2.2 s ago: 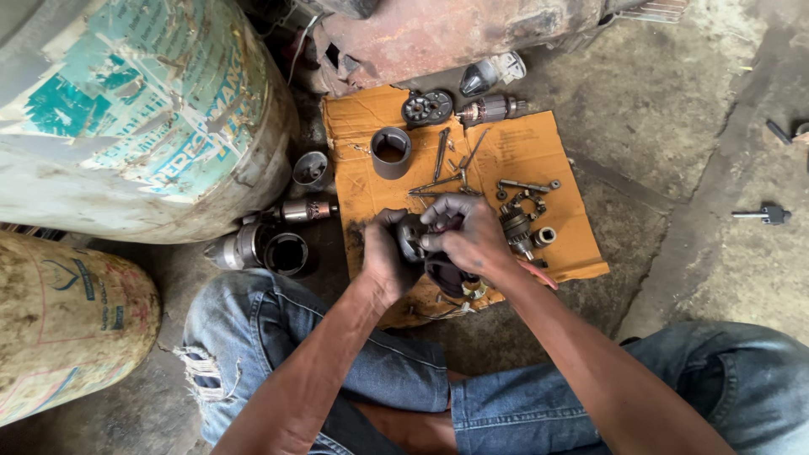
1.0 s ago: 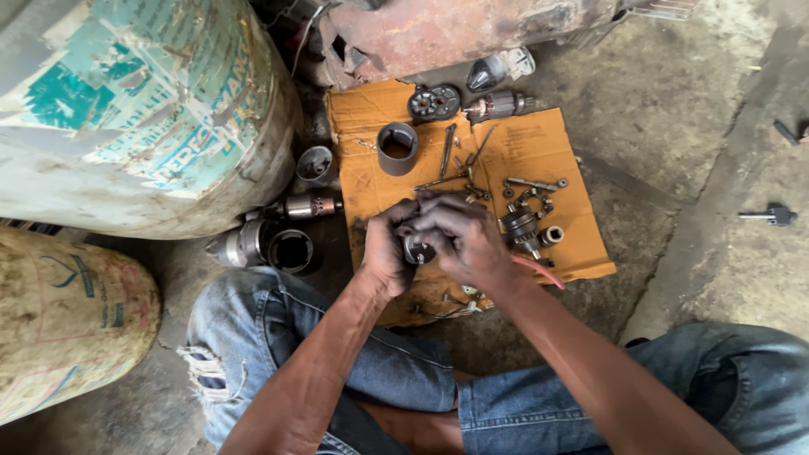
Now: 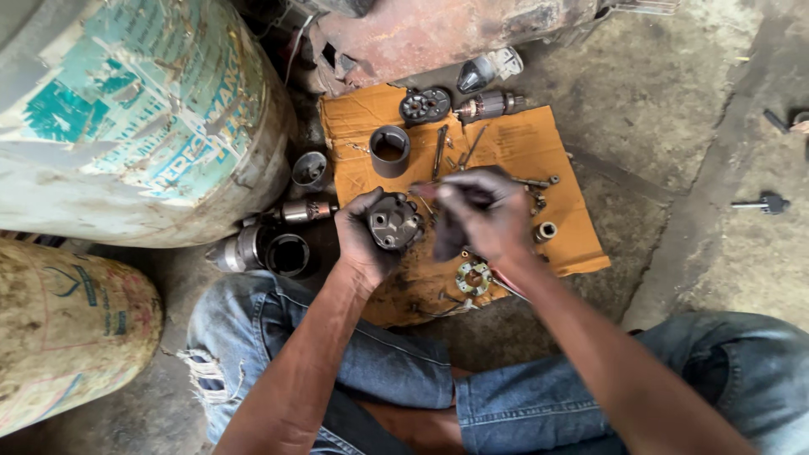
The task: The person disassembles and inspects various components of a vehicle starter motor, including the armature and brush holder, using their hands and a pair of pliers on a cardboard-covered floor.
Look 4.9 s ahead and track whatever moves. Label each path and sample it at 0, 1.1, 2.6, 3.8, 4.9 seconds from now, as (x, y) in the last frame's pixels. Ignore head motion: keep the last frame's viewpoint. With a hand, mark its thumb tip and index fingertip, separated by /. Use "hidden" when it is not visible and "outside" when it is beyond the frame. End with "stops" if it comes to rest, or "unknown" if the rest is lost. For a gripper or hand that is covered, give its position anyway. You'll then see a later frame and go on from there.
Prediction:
round metal motor end cap: (393, 221) (431, 245) (400, 237) (395, 241) (390, 231)
dark maroon rag: (447, 222) (444, 264) (419, 257) (408, 241) (438, 231)
left hand: (373, 191)/(395, 195) (430, 216)/(432, 223) (395, 201)/(405, 202) (401, 204)/(417, 213) (373, 190)/(406, 199)
right hand: (444, 194)/(446, 185) (448, 214)/(441, 212) (413, 252)/(417, 232) (419, 257)/(423, 250) (441, 236)/(443, 217)

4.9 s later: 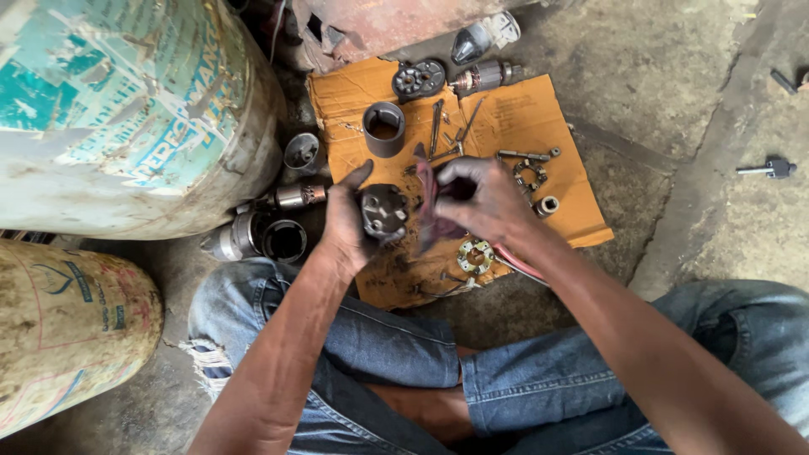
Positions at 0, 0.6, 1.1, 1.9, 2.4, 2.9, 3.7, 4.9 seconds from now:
round metal motor end cap: (383, 211) (389, 231) (393, 238) (396, 236) (402, 235) (397, 232) (376, 198) (377, 203)
dark maroon rag: (432, 209) (408, 222) (385, 218) (387, 212) (405, 205) (394, 206) (545, 192) (527, 228)
left hand: (363, 169)/(397, 177) (387, 184)/(410, 201) (392, 207)/(406, 201) (388, 192)/(407, 196) (393, 203)/(413, 208) (377, 191)/(410, 202) (357, 169)/(370, 168) (356, 176)/(389, 183)
right hand: (436, 213)/(437, 194) (441, 241)/(421, 235) (408, 220)/(402, 218) (410, 213)/(407, 216) (428, 200)/(427, 204) (414, 203)/(418, 203) (519, 176)/(524, 162) (544, 209)/(530, 159)

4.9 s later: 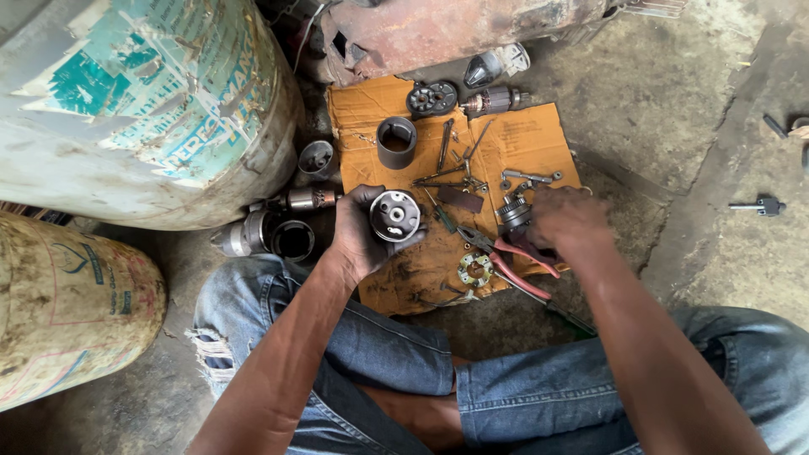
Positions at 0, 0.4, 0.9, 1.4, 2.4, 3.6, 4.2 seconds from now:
round metal motor end cap: (394, 215) (391, 214) (392, 221) (384, 223) (419, 249) (420, 250) (415, 215)
dark maroon rag: (537, 248) (561, 233) stops
ring-shaped brush holder plate: (475, 269) (471, 269) (445, 224) (426, 244) stops
left hand: (377, 188)/(407, 197) (375, 183)/(405, 200) (386, 185)/(405, 203) (379, 186)/(382, 199) (435, 226)/(435, 228) (434, 227)/(438, 227) (388, 185)/(417, 190)
right hand: (552, 232)/(540, 184) (476, 270)/(484, 245) (459, 226)/(460, 211) (468, 288)/(465, 270) (450, 209)/(445, 204) (454, 230)/(441, 219) (468, 202)/(461, 200)

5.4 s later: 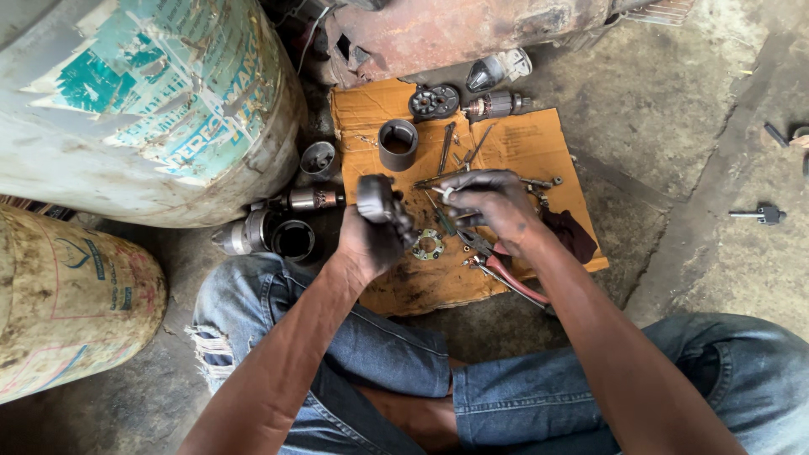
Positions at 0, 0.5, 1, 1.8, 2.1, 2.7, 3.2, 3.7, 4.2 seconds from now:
round metal motor end cap: (375, 198) (391, 203) (406, 208) (413, 212) (413, 217) (395, 206) (401, 210) (406, 210) (406, 219)
terminal bolt with brush wire: (446, 193) (444, 205) (433, 208) (444, 201) (443, 194) (397, 193) (402, 201) (419, 198) (429, 213)
left hand: (376, 193)/(397, 192) (387, 202)/(383, 197) (419, 217)/(396, 177) (427, 229)/(406, 197) (419, 219)/(415, 197) (405, 210)/(412, 203) (410, 218)/(418, 202) (418, 221)/(416, 194) (417, 227)/(415, 208)
right hand: (454, 200)/(447, 188) (448, 215)/(444, 200) (431, 224)/(432, 214) (436, 224)/(435, 216) (434, 231)/(449, 219) (436, 215)/(432, 202) (438, 218)/(440, 218) (438, 218)/(438, 203) (443, 240)/(437, 222)

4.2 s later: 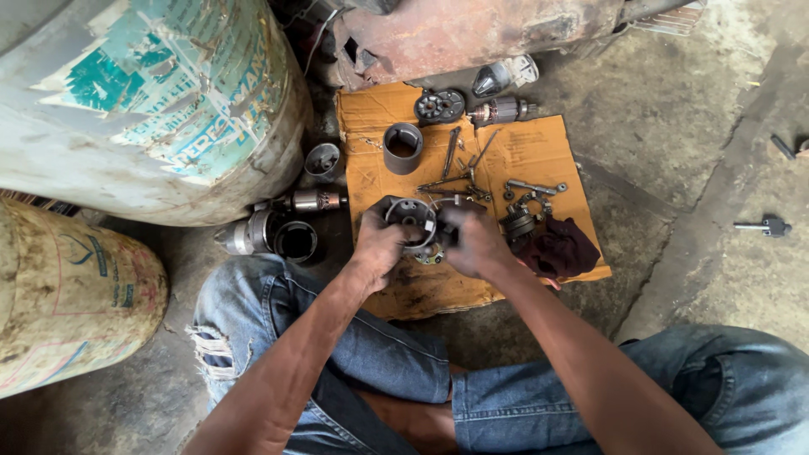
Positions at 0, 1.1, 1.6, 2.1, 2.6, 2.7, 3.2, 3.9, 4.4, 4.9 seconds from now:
terminal bolt with brush wire: (434, 217) (435, 228) (427, 243) (434, 248) (442, 221) (444, 219) (424, 222) (435, 222) (429, 224) (437, 223)
left hand: (421, 231)/(419, 212) (417, 226)/(418, 198) (413, 242)/(413, 196) (411, 234)/(414, 201) (418, 228)/(414, 203) (419, 230)/(415, 205) (412, 235)/(422, 204) (407, 230)/(418, 200) (409, 232)/(420, 199) (411, 242)/(422, 209)
right hand: (446, 245)/(441, 226) (426, 235)/(427, 224) (424, 230)/(432, 224) (448, 244)/(427, 224) (431, 229)/(428, 223) (432, 228)/(431, 221) (450, 239)/(422, 239) (436, 232)/(427, 217) (430, 234)/(413, 201) (439, 243)/(406, 224)

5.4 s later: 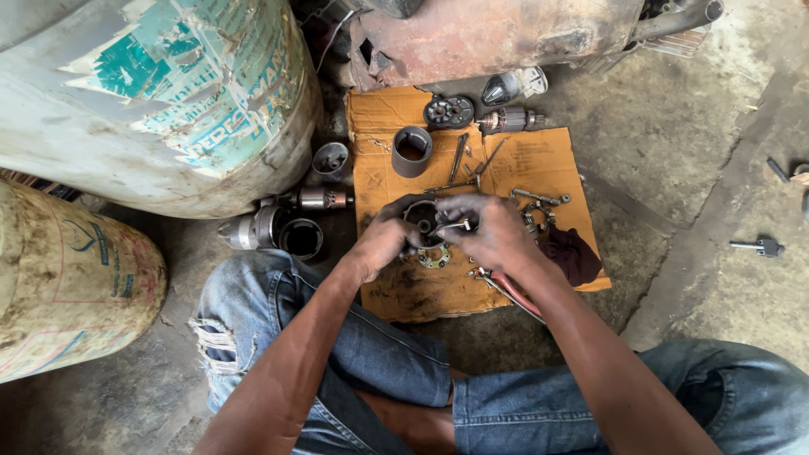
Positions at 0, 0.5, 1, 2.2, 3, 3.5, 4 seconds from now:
round metal motor end cap: (423, 224) (432, 228) (434, 229) (432, 242) (414, 213) (413, 208) (412, 204)
terminal bolt with brush wire: (451, 226) (438, 236) (440, 235) (429, 224) (417, 219) (412, 209) (404, 203)
left hand: (418, 246)/(427, 205) (420, 257)/(436, 205) (444, 268)/(441, 208) (427, 249)/(437, 220) (408, 223)/(407, 193) (414, 221)/(426, 201) (409, 215)/(423, 209)
right hand: (446, 239)/(442, 214) (443, 248)/(431, 234) (447, 251)/(434, 232) (439, 233)/(440, 221) (443, 241)/(435, 226) (434, 230)/(439, 226) (439, 222)/(437, 220)

